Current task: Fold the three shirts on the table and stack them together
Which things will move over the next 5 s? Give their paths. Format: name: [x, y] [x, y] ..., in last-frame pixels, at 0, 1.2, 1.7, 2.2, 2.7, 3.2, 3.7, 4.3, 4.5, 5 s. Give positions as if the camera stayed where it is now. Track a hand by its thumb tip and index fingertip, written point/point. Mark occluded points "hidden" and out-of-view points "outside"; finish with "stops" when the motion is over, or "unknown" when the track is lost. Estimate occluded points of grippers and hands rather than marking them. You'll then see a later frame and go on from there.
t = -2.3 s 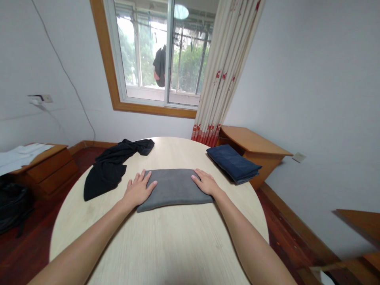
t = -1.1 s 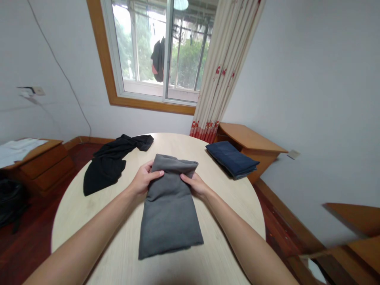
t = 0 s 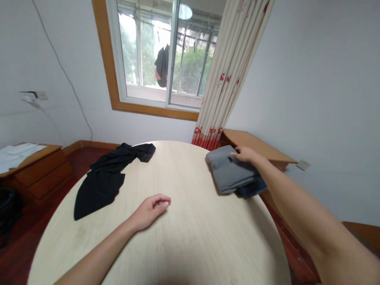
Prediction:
folded gray shirt: hidden [231, 167] [238, 168] [244, 168] [256, 180] stops
black polo shirt: [107, 176] [107, 176] [107, 176] [107, 176] [107, 176] [111, 168] [177, 258] [172, 254] [170, 210] [163, 226]
left hand: [169, 203]/[171, 202] [171, 210]/[172, 210] [170, 208]/[171, 209] [170, 209]/[172, 209] [153, 194]/[153, 190] [119, 187]/[118, 182] [162, 278]/[172, 261] [158, 222]/[158, 212] [120, 174]/[116, 173] [151, 227]/[159, 214]

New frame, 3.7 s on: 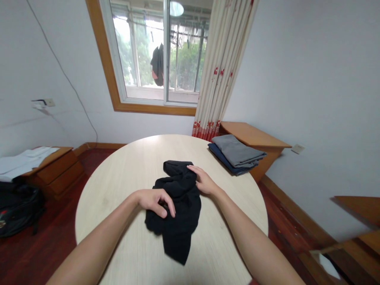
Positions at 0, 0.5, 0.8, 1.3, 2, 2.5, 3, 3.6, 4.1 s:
black polo shirt: [179, 206] [176, 205] [173, 180] [168, 191] [175, 177] [172, 207] [160, 239] [150, 235] [160, 229]
left hand: [169, 214]/[176, 211] [164, 189]/[163, 184] [132, 156]/[128, 157] [159, 195]/[165, 187] [140, 158]/[140, 160] [168, 202]/[172, 204] [185, 201]/[190, 199] [157, 205]/[166, 184] [152, 162]/[152, 167]
right hand: [193, 181]/[186, 168] [202, 168]/[204, 167] [216, 161]/[217, 159] [185, 196]/[181, 179] [218, 159]/[219, 165] [215, 159]/[215, 156] [184, 172]/[180, 171] [174, 192]/[167, 185] [183, 170]/[183, 176]

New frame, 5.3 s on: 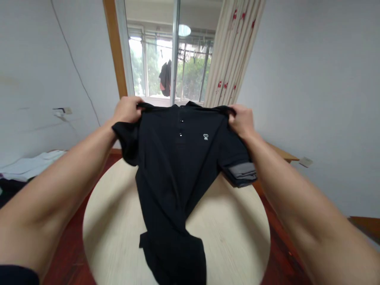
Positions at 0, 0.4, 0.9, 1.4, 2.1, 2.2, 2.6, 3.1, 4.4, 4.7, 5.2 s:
black polo shirt: [177, 174] [165, 192] [168, 192] [171, 187] [172, 192] [175, 193] [175, 203] [173, 199] [177, 230] [175, 225] [175, 225]
left hand: [143, 112]/[143, 107] [171, 171]/[171, 167] [157, 185]/[156, 176] [155, 210]/[156, 202] [133, 231]/[131, 232] [134, 231]/[130, 236] [144, 223]/[139, 227] [153, 195]/[153, 185] [122, 253]/[120, 245] [178, 200]/[177, 189] [143, 175]/[138, 170]

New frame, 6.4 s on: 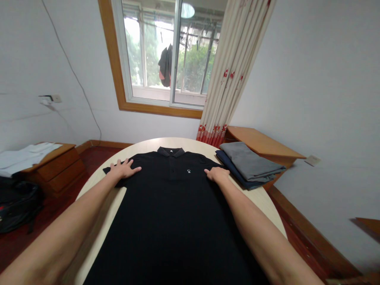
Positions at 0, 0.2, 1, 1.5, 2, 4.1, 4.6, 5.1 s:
black polo shirt: [172, 215] [171, 212] [171, 212] [171, 212] [171, 212] [165, 218] [167, 215] [168, 204]
left hand: [142, 166]/[133, 159] [156, 165]/[151, 159] [157, 155]/[151, 150] [162, 152]/[157, 147] [176, 159]/[175, 154] [132, 156]/[125, 144] [154, 165]/[149, 158] [153, 155]/[149, 150]
right hand: [205, 169]/[214, 172] [190, 166]/[194, 161] [194, 155]/[200, 152] [184, 152]/[189, 149] [176, 157]/[177, 154] [175, 191]/[175, 182] unknown

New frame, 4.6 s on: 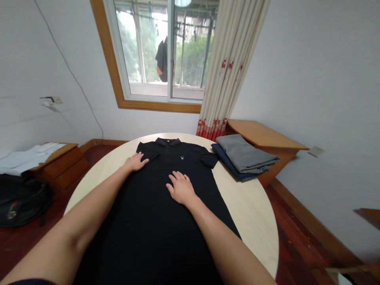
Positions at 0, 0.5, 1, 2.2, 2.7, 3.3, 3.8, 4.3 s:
black polo shirt: [162, 207] [163, 196] [162, 194] [172, 202] [170, 200] [173, 201] [172, 194] [172, 194]
left hand: [149, 160]/[145, 154] [149, 151]/[145, 146] [149, 146]/[144, 141] [154, 160]/[151, 154] [154, 160]/[151, 154] unknown

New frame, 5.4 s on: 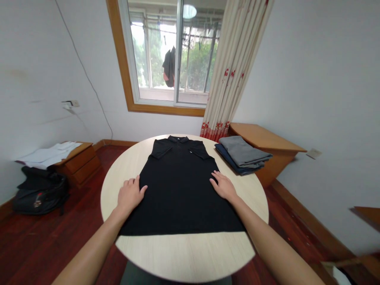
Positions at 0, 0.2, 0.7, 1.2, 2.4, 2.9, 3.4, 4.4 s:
black polo shirt: [180, 188] [180, 187] [188, 186] [189, 188] [189, 192] [190, 189] stops
left hand: [145, 185]/[138, 177] [141, 195]/[135, 184] [168, 202]/[169, 188] [161, 153]/[159, 162] [174, 147]/[172, 144] [175, 143]/[172, 140] [175, 157]/[175, 152] [187, 240]/[188, 228]
right hand: [211, 179]/[212, 174] [211, 179]/[212, 174] [212, 178]/[212, 174] [168, 193]/[165, 185] [177, 207]/[166, 205] [180, 208]/[173, 211] [180, 180]/[181, 188] [190, 176]/[191, 180]

